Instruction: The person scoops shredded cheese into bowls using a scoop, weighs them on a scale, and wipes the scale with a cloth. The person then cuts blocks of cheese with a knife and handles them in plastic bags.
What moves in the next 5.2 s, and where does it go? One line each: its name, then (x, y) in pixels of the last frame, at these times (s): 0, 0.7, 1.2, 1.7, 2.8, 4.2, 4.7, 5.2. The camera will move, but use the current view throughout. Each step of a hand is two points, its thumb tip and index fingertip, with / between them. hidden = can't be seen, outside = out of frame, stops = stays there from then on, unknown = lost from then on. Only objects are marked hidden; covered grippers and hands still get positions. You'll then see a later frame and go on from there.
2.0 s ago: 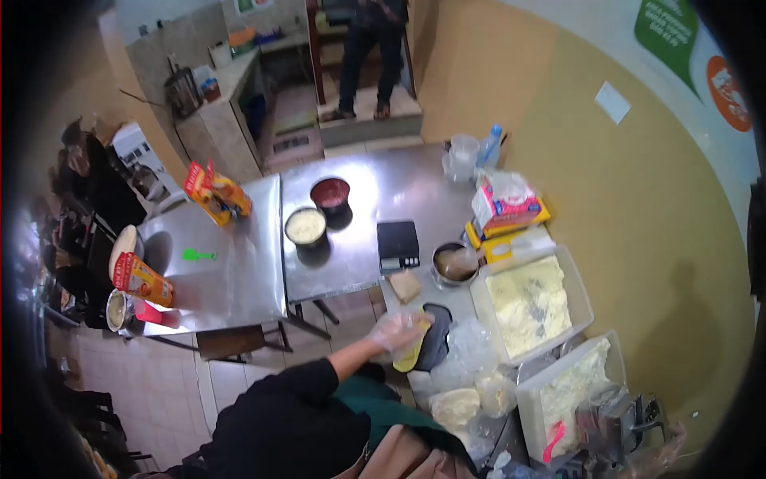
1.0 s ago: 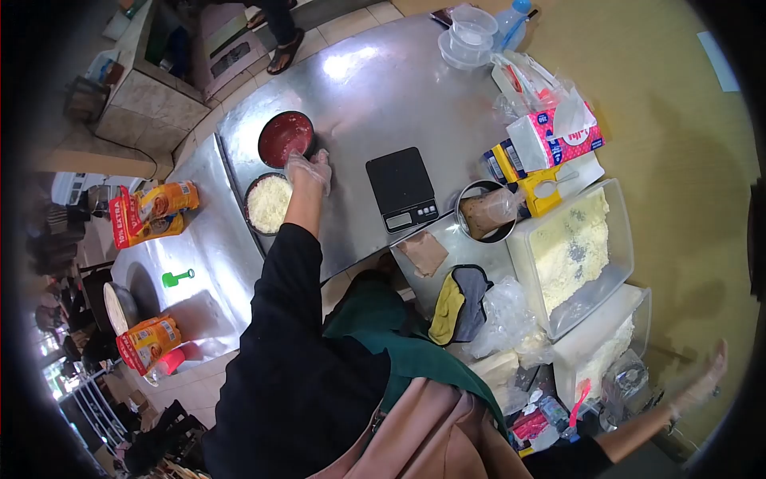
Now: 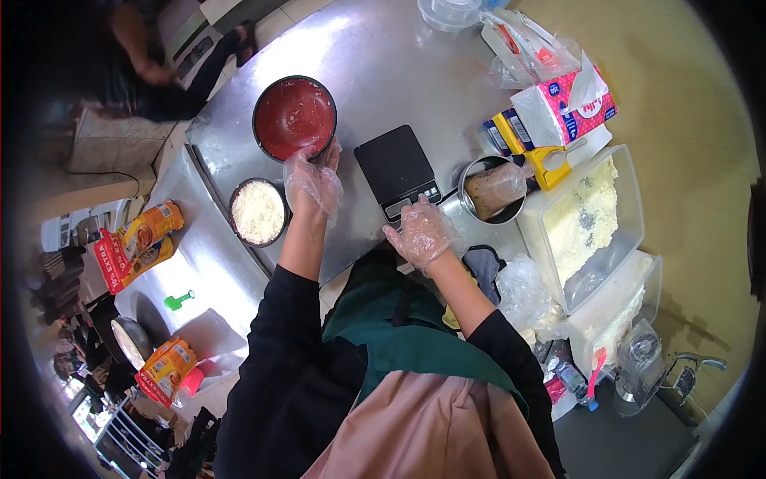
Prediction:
black bowl with red interior: (294, 119) (352, 107) (488, 153) (547, 213) (518, 192) (618, 231) (594, 219) (556, 204)
pink plastic scoop: (597, 369) (597, 369) (597, 369) (610, 361) (629, 302) (625, 245) (595, 235) (555, 219)
left hand: (313, 147)/(313, 138) (340, 143)/(337, 137) (457, 179)/(439, 148) (513, 228)/(498, 195) (477, 201)/(467, 191) (599, 220)/(575, 182) (570, 204)/(546, 180) (525, 194)/(500, 169)
right hand: (389, 229)/(409, 214) (439, 243)/(456, 235) (604, 375)/(613, 373) (601, 378)/(607, 374) (618, 330)/(629, 318) (622, 277)/(622, 265) (593, 251)/(593, 250) (558, 244)/(551, 243)

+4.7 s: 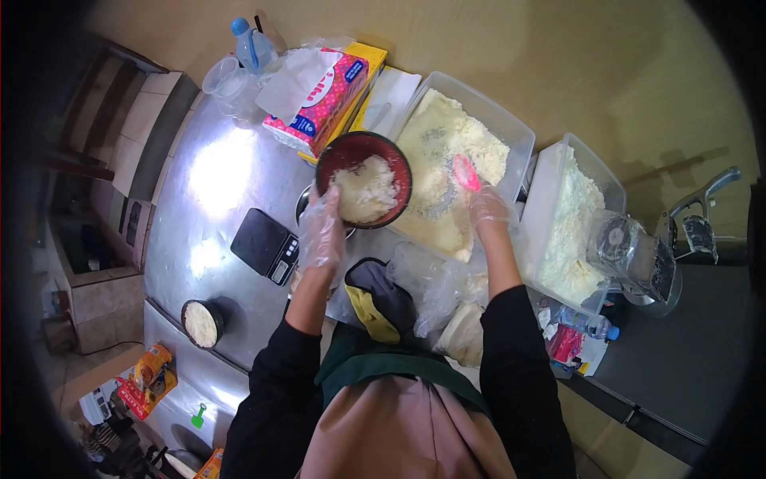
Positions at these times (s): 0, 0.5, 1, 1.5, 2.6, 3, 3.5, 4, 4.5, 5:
black bowl with red interior: (364, 180) (323, 198) (403, 175) (328, 190) (377, 179) (306, 205) (356, 186) (425, 180) (369, 197) (370, 197)
pink plastic scoop: (466, 174) (416, 192) (432, 167) (433, 224) (457, 156) (408, 191) (439, 178) (448, 173) (462, 119) (428, 176)
left hand: (336, 187)/(324, 181) (296, 211)/(284, 204) (374, 179)/(352, 173) (295, 203)/(295, 205) (345, 188)/(334, 186) (271, 219)/(284, 214) (327, 192)/(317, 188) (393, 178)/(402, 180) (335, 206)/(339, 207) (335, 207)/(345, 209)
right hand: (473, 191)/(478, 189) (434, 211)/(429, 214) (468, 215)/(470, 184) (444, 235)/(445, 237) (473, 180)/(474, 167) (418, 202)/(421, 201) (462, 198)/(456, 193) (493, 232)/(484, 187) (473, 141)/(473, 130) (428, 179)/(425, 182)

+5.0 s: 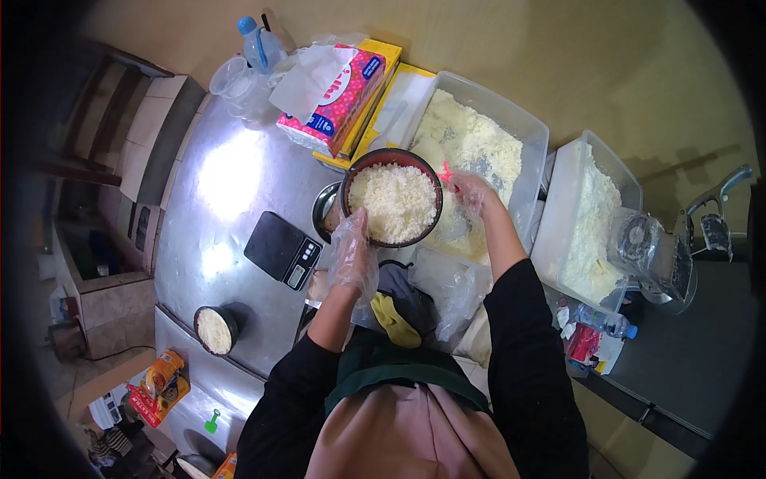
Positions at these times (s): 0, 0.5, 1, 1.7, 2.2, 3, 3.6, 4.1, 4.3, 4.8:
black bowl with red interior: (391, 198) (451, 186) (451, 191) (258, 254) (265, 252) stops
pink plastic scoop: (446, 175) (500, 162) (517, 169) (463, 195) (470, 191) (439, 204) (453, 205) (465, 188) (401, 179) (258, 247)
left hand: (356, 209)/(364, 211) (417, 180)/(421, 183) (408, 190)/(422, 190) (235, 266)/(252, 265) (251, 270)/(249, 270) (290, 327)/(289, 319) (286, 320)/(284, 312) (278, 316)/(274, 307) (268, 316)/(264, 308) (251, 330)/(248, 323)
right hand: (447, 178)/(444, 181) (521, 206)/(521, 174) (534, 220)/(544, 183) (477, 225)/(480, 199) (480, 223)/(484, 201) (454, 223)/(451, 215) (469, 222)/(463, 221) (482, 210)/(477, 212) (427, 208)/(425, 216) (276, 255)/(271, 238)

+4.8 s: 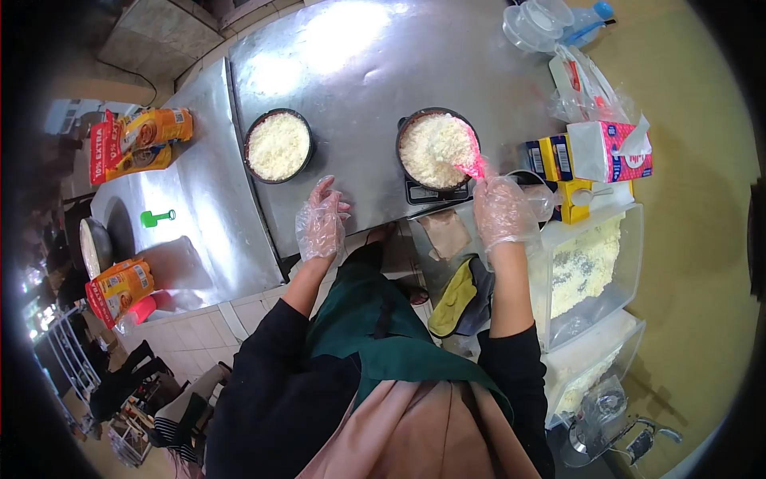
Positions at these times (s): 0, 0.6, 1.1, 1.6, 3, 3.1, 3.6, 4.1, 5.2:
pink plastic scoop: (464, 151) (467, 150) (472, 148) (478, 147) (472, 143) (467, 140) (476, 143) (462, 143) (558, 282)
right hand: (480, 182)/(484, 161) (486, 181)/(488, 155) (495, 184)/(487, 170) (498, 185)/(488, 174) (496, 181)/(498, 154) (490, 186)/(490, 152) (495, 182)/(499, 159) (494, 183)/(497, 153) (579, 269)/(589, 258)

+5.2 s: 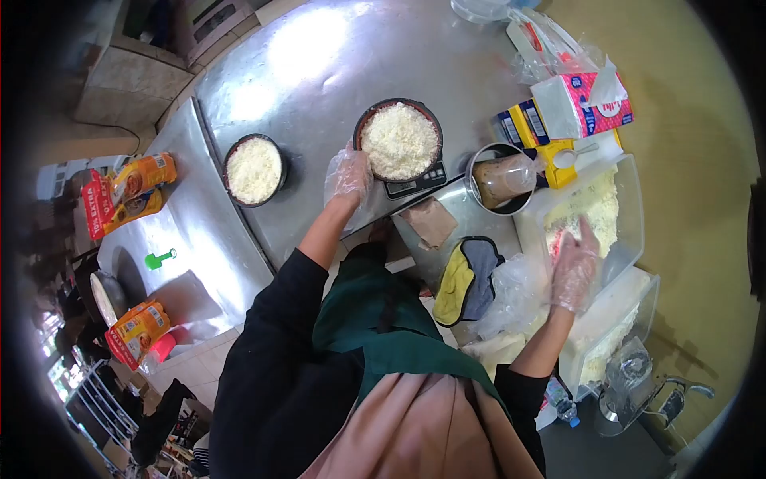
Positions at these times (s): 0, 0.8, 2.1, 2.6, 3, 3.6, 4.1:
black bowl with red interior: (399, 140) (317, 119) stops
black digital scale: (414, 178) (401, 148) (527, 399) (476, 393) (497, 318) (543, 316) (552, 397)
yellow and grey cloth: (467, 280) (467, 280) (467, 280) (471, 272) (475, 267) (483, 288) (514, 311)
left hand: (363, 150)/(359, 140) (342, 156)/(345, 158) (507, 369)/(520, 343) (422, 351)/(422, 297) (452, 270)/(455, 223) (497, 244)/(503, 205) (515, 307)/(534, 271)
right hand: (571, 234)/(580, 220) (427, 138)/(452, 118) (497, 400)/(497, 393) (453, 331)/(464, 310) (500, 315)/(514, 308) (489, 323)/(503, 320) (543, 331)/(559, 327)

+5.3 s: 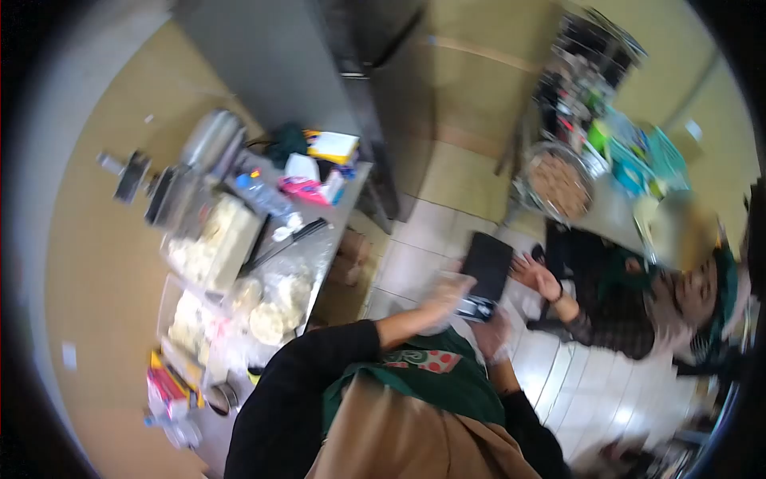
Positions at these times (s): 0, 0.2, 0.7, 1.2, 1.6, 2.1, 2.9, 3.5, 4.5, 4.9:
black digital scale: (483, 275) (519, 281) (607, 226) (607, 226) hidden hidden hidden hidden hidden hidden
broken chunk of cheese: (291, 292) (291, 292) (291, 292) (291, 292) (291, 292) (291, 293) (291, 280) (283, 271) (137, 188) (145, 214)
left hand: (472, 284)/(463, 264) (520, 280)/(508, 265) (468, 291)/(472, 286) (318, 332)/(320, 328) (290, 329)/(292, 320) (300, 322)/(304, 314) (285, 306)/(278, 307) (270, 309)/(271, 309) (309, 302)/(308, 302) (295, 301)/(295, 301)
right hand: (476, 310)/(481, 302) (525, 320)/(517, 311) (532, 337)/(526, 327) (354, 262)/(351, 262) (290, 284)/(287, 279) (299, 298)/(295, 289) (289, 281)/(286, 280) (279, 261)/(285, 265) (133, 166)/(131, 176) (153, 208)/(144, 210)

